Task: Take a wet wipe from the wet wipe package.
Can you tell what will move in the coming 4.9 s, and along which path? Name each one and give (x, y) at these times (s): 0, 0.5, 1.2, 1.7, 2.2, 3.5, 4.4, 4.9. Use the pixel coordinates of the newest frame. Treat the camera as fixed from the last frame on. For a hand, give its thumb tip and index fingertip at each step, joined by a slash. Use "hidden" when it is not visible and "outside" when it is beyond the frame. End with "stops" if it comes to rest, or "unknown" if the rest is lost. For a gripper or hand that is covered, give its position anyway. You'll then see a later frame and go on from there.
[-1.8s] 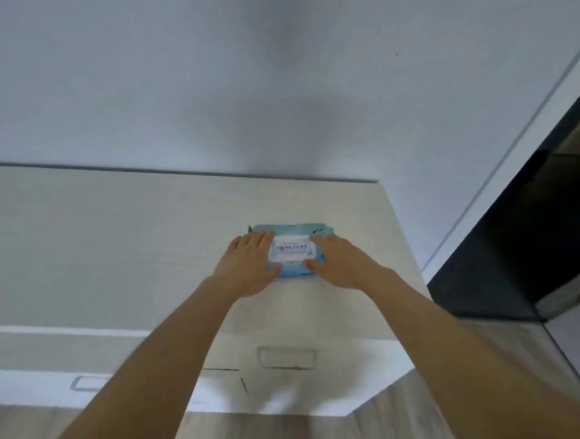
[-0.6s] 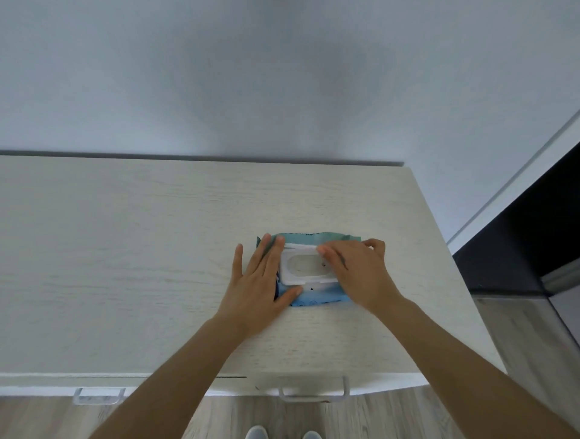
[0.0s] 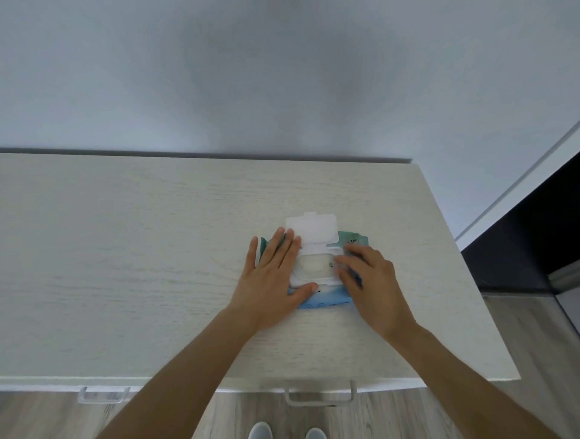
left hand: (316, 284)/(294, 230) (315, 283)/(295, 230) (299, 263)/(306, 231) (304, 272)/(302, 246) (304, 272)/(300, 251) stops
right hand: (340, 271)/(337, 257) (324, 266)/(329, 264) (331, 253)/(329, 251) (315, 266)/(315, 265) (322, 262)/(324, 264) (333, 249)/(330, 248) (333, 254)/(330, 247) (330, 256)/(327, 250)

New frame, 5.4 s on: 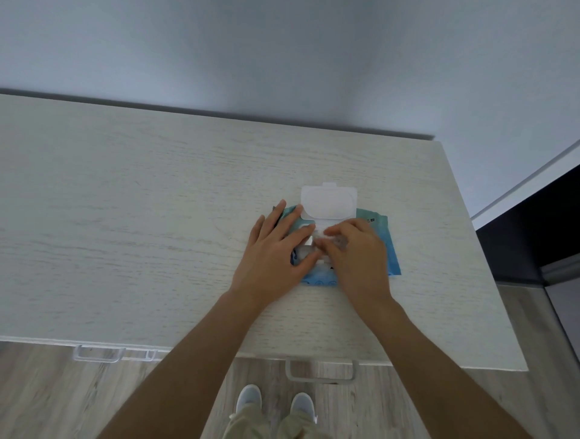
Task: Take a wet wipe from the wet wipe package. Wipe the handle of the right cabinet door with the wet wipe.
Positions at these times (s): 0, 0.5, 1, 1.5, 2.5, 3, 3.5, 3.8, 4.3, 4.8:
blue wet wipe package: (330, 247) (328, 247) (328, 247) (328, 246) (333, 247) (328, 244) (335, 227) stops
white wet wipe: (326, 241) (348, 237) (334, 249) (337, 242) (374, 245) (385, 251) (377, 241) (377, 268) (361, 403) (383, 392)
left hand: (316, 250)/(309, 226) (316, 251)/(309, 226) (317, 251)/(309, 226) (317, 251)/(308, 219) (359, 231)/(344, 179) (339, 277)/(325, 253) (349, 274)/(341, 224) (329, 294)/(312, 270) (271, 424)/(265, 363) (297, 376)/(282, 346)
right hand: (317, 237)/(325, 232) (364, 224)/(361, 212) (338, 253)/(333, 242) (342, 243)/(343, 239) (384, 244)/(382, 234) (397, 249)/(395, 239) (390, 240)/(386, 230) (390, 269)/(383, 259) (376, 415)/(370, 392) (381, 392)/(377, 378)

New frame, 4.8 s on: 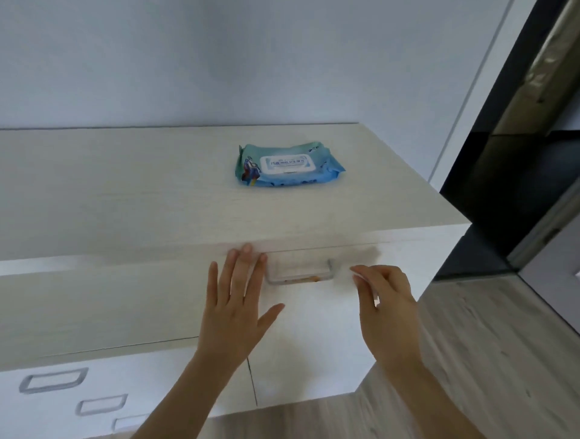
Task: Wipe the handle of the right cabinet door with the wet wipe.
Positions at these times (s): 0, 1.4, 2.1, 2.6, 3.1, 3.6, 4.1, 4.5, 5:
white wet wipe: (361, 279) (335, 286) (336, 291) (323, 277) (324, 275) (335, 277) (313, 281) (328, 279) (315, 279)
left hand: (281, 298)/(258, 251) (290, 273)/(255, 243) stops
right hand: (359, 278)/(352, 268) (337, 278)/(336, 274) (326, 281)/(325, 269) (329, 278)/(332, 270) (328, 280)/(334, 270) (338, 276)/(342, 266) (316, 279)/(316, 273) (330, 275)/(334, 265) (323, 276)/(325, 267)

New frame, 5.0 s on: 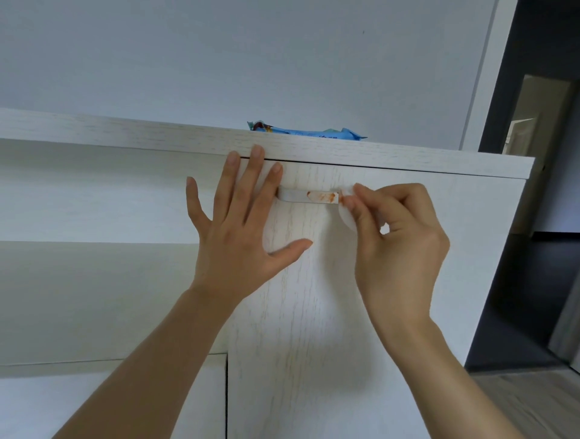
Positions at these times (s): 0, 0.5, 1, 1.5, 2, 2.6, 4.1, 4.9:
white wet wipe: (348, 206) (357, 202) (342, 202) (329, 204) (343, 202) (339, 202) (293, 203) (277, 210)
left hand: (309, 228)/(269, 162) (308, 229)/(270, 161) (303, 230)/(268, 163) (302, 230)/(269, 165) (290, 228)/(266, 165) stops
right hand: (360, 196)/(362, 183) (368, 191)/(369, 176) (351, 196)/(350, 185) (339, 197)/(340, 182) (352, 194)/(355, 179) (348, 195)/(349, 179) (305, 195)/(302, 182) (286, 195)/(286, 192)

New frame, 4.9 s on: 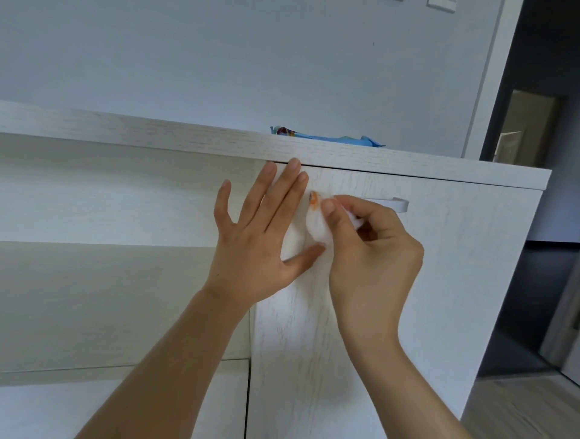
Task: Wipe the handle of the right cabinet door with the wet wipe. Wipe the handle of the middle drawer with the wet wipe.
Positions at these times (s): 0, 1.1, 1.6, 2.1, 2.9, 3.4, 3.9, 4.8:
white wet wipe: (319, 215) (374, 210) (307, 164) outside outside outside outside outside
left hand: (321, 233)/(296, 171) (316, 236)/(290, 176) (236, 275)/(227, 251) unknown
right hand: (327, 201)/(330, 198) (385, 194)/(378, 188) (301, 153)/(298, 161) outside outside outside outside outside

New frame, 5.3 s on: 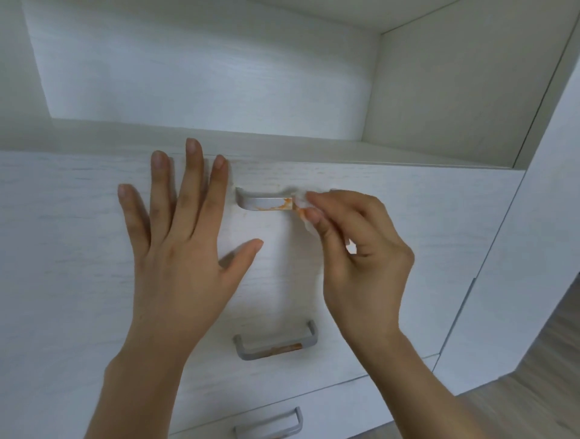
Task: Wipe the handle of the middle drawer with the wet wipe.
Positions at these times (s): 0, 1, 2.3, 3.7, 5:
white wet wipe: (305, 208) (305, 204) (288, 204) (305, 206) (273, 209)
left hand: (254, 231)/(207, 150) (255, 241)/(211, 159) (251, 243)/(210, 159) (252, 248)/(211, 160) (251, 250)/(212, 160)
right hand: (321, 203)/(317, 189) (322, 201)/(323, 184) (305, 202)/(303, 187) (306, 205)/(310, 190) (282, 202)/(285, 188)

